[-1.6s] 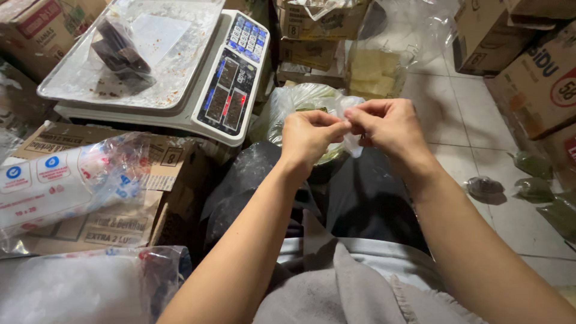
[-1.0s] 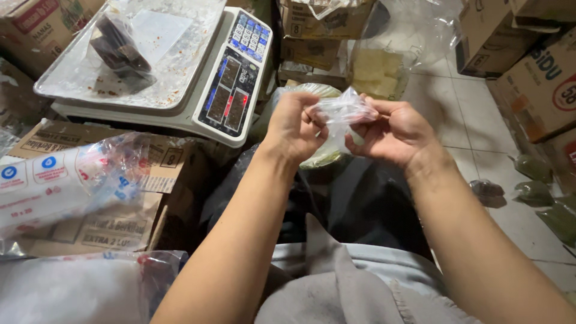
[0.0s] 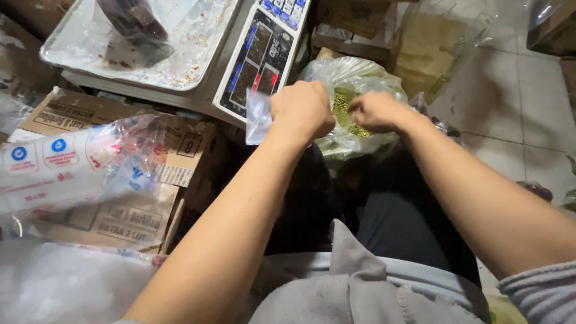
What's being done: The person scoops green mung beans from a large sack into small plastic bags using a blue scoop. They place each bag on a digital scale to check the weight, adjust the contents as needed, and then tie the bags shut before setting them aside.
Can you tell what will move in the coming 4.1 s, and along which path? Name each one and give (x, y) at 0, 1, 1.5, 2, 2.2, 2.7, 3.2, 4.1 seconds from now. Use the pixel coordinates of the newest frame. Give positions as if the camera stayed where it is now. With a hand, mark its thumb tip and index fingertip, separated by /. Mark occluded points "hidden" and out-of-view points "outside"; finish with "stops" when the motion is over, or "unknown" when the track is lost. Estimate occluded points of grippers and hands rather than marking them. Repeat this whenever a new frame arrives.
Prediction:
small clear plastic bag: (258, 117) (287, 106) (274, 77) (275, 79) (280, 75) (328, 12) (333, 21) (258, 86)
large plastic sack of mung beans: (351, 108) (355, 99) (358, 102) (360, 100) (366, 94) (361, 83) (369, 90) (378, 122)
translucent plastic scoop: hidden (338, 120) (368, 124) (360, 99) (355, 102) (344, 109) (347, 99) (402, 74)
left hand: (315, 114)/(314, 108) (313, 95)/(308, 86) (317, 45)/(308, 46) (347, 53)/(313, 43) (328, 20)/(329, 32) (328, 21)/(336, 20) (326, 31)/(332, 29) (314, 75)/(311, 76)
right hand: (355, 116)/(348, 110) (339, 105)/(349, 115) (362, 115)/(368, 114) (363, 89)/(425, 100) (368, 83)/(427, 61) (375, 76)/(372, 88) (360, 103)/(363, 103) (442, 83)/(428, 67)

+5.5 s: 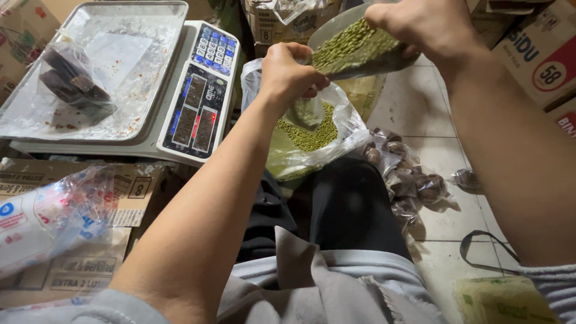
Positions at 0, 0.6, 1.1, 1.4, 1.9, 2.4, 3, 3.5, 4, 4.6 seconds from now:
small clear plastic bag: (308, 108) (308, 108) (306, 108) (306, 109) (304, 110) (290, 111) (255, 113) (223, 93) (91, 73) (68, 94)
translucent plastic scoop: (360, 45) (362, 43) (358, 40) (355, 41) (350, 44) (338, 69) (303, 105) (280, 129) stops
left hand: (324, 82)/(308, 55) (324, 81)/(309, 57) (319, 80)/(306, 56) (319, 80)/(305, 58) (316, 83)/(301, 58) (299, 89)/(281, 56) (235, 81)/(240, 55) (152, 47)/(141, 38) outside outside
right hand: (372, 17)/(377, 14) (371, 11)/(376, 16) (364, 11)/(373, 13) (362, 12)/(370, 9) (360, 18)/(362, 7) (367, 64)/(362, 56) (273, 68)/(274, 80) (201, 37)/(199, 40) outside (35, 20)/(33, 3)

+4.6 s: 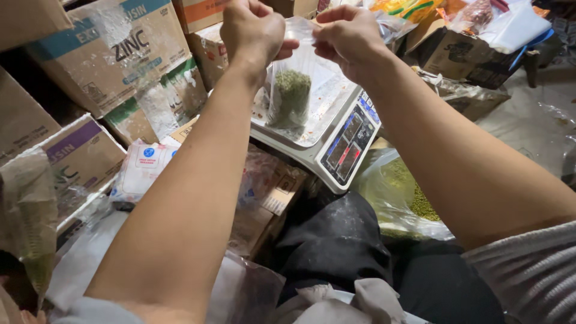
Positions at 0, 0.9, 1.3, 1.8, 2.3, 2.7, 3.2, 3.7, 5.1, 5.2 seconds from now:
translucent plastic scoop: (398, 180) (398, 180) (398, 180) (398, 180) (404, 173) (405, 172) (441, 160) (389, 4) outside outside
left hand: (270, 22)/(273, 19) (320, 58)/(308, 63) (359, 96)/(351, 98) (406, 138)/(398, 136) (393, 135)/(386, 131) (388, 134)/(384, 132) (378, 104)/(368, 95) (280, 13)/(264, 8) (294, 32)/(297, 34) (294, 31)/(297, 36)
right hand: (314, 34)/(317, 23) (360, 83)/(357, 76) (407, 120)/(400, 120) (415, 174)/(419, 179) (399, 180)/(400, 191) (415, 178)/(419, 182) (460, 151)/(454, 150) outside outside outside

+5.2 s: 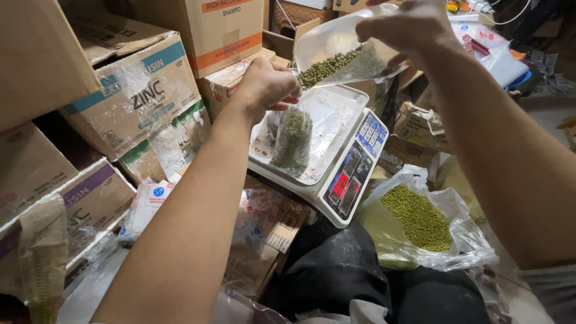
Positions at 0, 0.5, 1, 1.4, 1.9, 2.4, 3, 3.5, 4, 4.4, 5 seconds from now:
translucent plastic scoop: (348, 50) (358, 70) (360, 72) (353, 70) (362, 85) (419, 175) (470, 236) (489, 191) (452, 196) (397, 213) (397, 213)
blue plastic spoon: (520, 81) (520, 81) (520, 81) (520, 81) (520, 81) (520, 81) (520, 81) (520, 81) (520, 81) (520, 81) (527, 70)
left hand: (298, 87)/(300, 91) (299, 74)/(290, 68) (289, 69)/(281, 65) (280, 100)/(264, 66) (293, 122)/(277, 102) (290, 127)/(264, 106) (279, 127)/(254, 102) (418, 188)/(431, 164) (412, 182)/(413, 165) (420, 168)/(423, 162) (460, 128)/(464, 119)
right hand: (362, 36)/(375, 15) (386, 59)/(384, 51) (389, 60)/(390, 52) (387, 61)/(385, 39) (384, 76)/(396, 69) (449, 184)/(441, 183) (510, 244)/(486, 238) (526, 218)/(510, 204) (480, 214)/(475, 203) (461, 161)/(459, 157) (494, 100)/(510, 100)

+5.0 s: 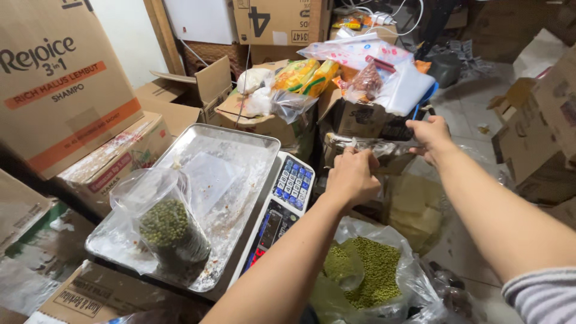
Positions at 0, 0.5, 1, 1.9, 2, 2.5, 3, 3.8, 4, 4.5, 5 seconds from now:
small clear plastic bag: (168, 225) (168, 225) (168, 225) (168, 225) (168, 225) (174, 232) (182, 233) (186, 238) (185, 235) (184, 233) (171, 227)
blue plastic spoon: (425, 97) (429, 99) (416, 126) (153, 279) (124, 283) (97, 231) (62, 273) (123, 292) (123, 287) (124, 293) (180, 296)
left hand: (372, 178)/(374, 165) (363, 189)/(366, 175) (368, 185)/(365, 171) (194, 170)/(151, 151) (135, 179)/(75, 159) (118, 237)/(74, 208) (156, 240)/(128, 201) (161, 248)/(131, 203) (158, 251)/(130, 206) (162, 249)/(129, 217) (165, 275)/(139, 248)
right hand: (408, 123)/(424, 118) (420, 117)/(416, 122) (414, 143)/(408, 142) (287, 254)/(265, 244) (285, 238)/(268, 231) (224, 180)/(235, 160) (160, 180)/(176, 153) (226, 217)/(229, 226) (238, 216)/(238, 223) (253, 216)/(250, 224) (287, 232)/(284, 241)

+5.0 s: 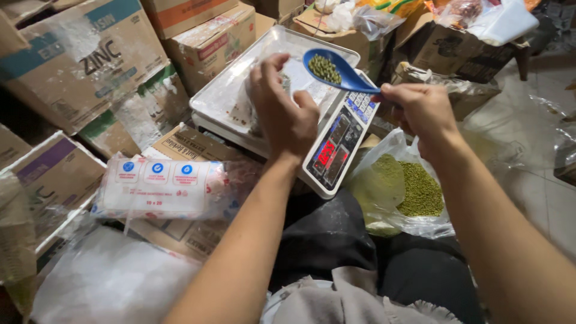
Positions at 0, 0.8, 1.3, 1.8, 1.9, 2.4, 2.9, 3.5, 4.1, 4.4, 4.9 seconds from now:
small clear plastic bag: (259, 106) (259, 106) (259, 106) (259, 106) (259, 106) (259, 106) (259, 106) (259, 106) (259, 106) (271, 102) (270, 98)
blue plastic spoon: (337, 74) (448, 164) (449, 183) (458, 176) (458, 177) (454, 173) (334, 193) (181, 229) (246, 233) stops
left hand: (291, 94)/(284, 61) (364, 130)/(370, 114) (373, 154)/(376, 140) (403, 144)/(395, 104) (410, 145)/(401, 119) (396, 123)/(386, 111) (343, 130)/(334, 108) (231, 145)/(217, 132) (231, 92)/(226, 88) (260, 36)/(247, 50) (269, 42)/(252, 50)
right hand: (386, 88)/(378, 99) (483, 187)/(485, 188) (476, 209)/(481, 205) (486, 203)/(491, 199) (485, 205)/(490, 201) (479, 201)/(484, 200) (375, 204)/(370, 209) (233, 238)/(234, 234) (302, 78)/(317, 66) (281, 44)/(281, 49) (273, 55)/(288, 51)

